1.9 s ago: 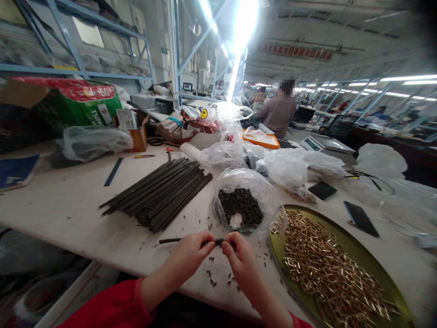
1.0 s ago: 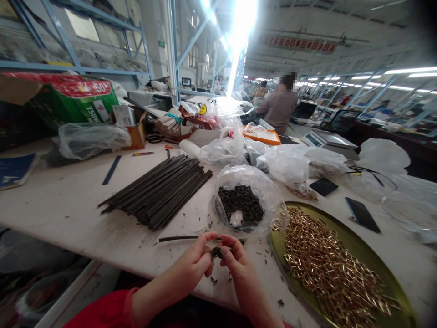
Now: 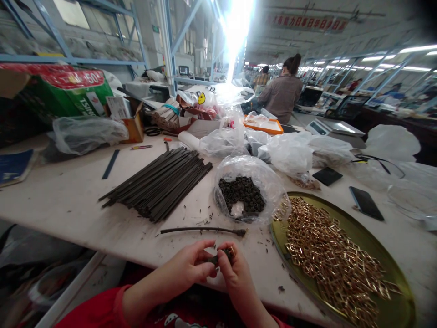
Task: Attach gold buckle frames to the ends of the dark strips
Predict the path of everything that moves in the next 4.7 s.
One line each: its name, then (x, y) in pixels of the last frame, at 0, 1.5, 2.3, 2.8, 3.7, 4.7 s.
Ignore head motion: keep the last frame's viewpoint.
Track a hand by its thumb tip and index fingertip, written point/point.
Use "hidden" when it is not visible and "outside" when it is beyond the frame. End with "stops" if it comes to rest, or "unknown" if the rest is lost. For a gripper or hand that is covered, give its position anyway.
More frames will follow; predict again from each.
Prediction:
dark strip with gold buckle: (218, 259) (213, 221) (198, 220) stops
dark strip with slot: hidden hidden (190, 201) (200, 236) (203, 233) (213, 249)
small black keeper loop: hidden hidden hidden (233, 208) (216, 233) (220, 243)
left hand: (213, 269)/(218, 245) (213, 209)/(212, 214) (193, 201)/(193, 209) (204, 238)/(211, 237) (212, 237)/(210, 238) (220, 254)/(216, 269)
right hand: (221, 251)/(219, 253) (234, 230)/(232, 223) (245, 201)/(242, 199) (237, 206)/(237, 212) (216, 236)/(219, 241) (221, 245)/(223, 245)

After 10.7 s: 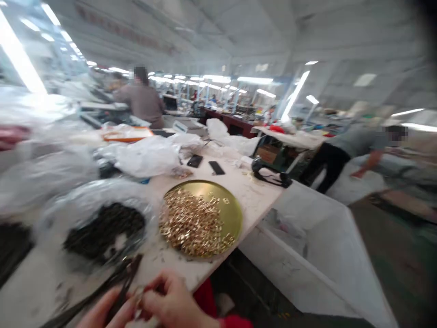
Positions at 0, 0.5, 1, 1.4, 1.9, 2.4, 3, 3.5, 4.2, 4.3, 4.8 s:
dark strip with slot: hidden (87, 326) outside outside outside outside outside outside outside outside outside
gold buckle frame: (139, 299) (110, 321) outside outside outside outside outside outside outside outside outside
right hand: (139, 297)/(142, 298) (110, 322)/outside outside outside outside outside outside outside outside/(100, 323) outside/(100, 312) outside

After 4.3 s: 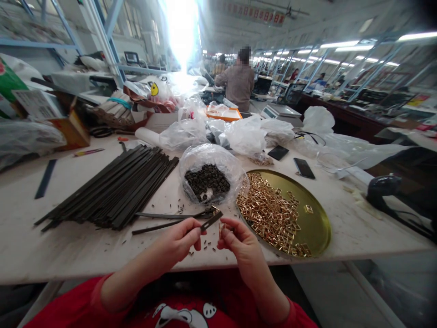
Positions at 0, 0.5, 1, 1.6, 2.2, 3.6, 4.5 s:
dark strip with slot: (205, 226) (199, 236) (197, 238) (188, 250) (197, 246) stops
gold buckle frame: (221, 231) (205, 237) (201, 238) (195, 250) (203, 247) (197, 246) (198, 246)
left hand: (205, 231)/(204, 240) (201, 241)/(204, 242) (203, 238)/(198, 248) (196, 250)/(191, 260) (206, 245)/(198, 255) (198, 247)/(199, 254) (199, 245)/(201, 254)
right hand: (222, 231)/(220, 223) (208, 236)/(207, 233) (206, 237)/(209, 241) (208, 251)/(198, 253) (210, 255)/(209, 251) (206, 254)/(201, 247) (206, 247)/(202, 238)

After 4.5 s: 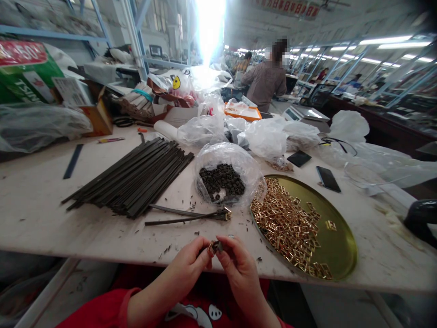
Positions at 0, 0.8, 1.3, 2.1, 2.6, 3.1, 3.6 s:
left hand: (214, 249)/(214, 258) (213, 246)/(211, 256) (215, 242)/(213, 251) (216, 249)/(209, 253) (215, 241)/(210, 250) (214, 246)/(208, 252) (218, 247)/(213, 252)
right hand: (221, 252)/(216, 242) (218, 244)/(217, 243) (218, 243)/(215, 238) (216, 247)/(216, 244) (218, 245)/(217, 246) (218, 256)/(212, 248) (222, 254)/(225, 256)

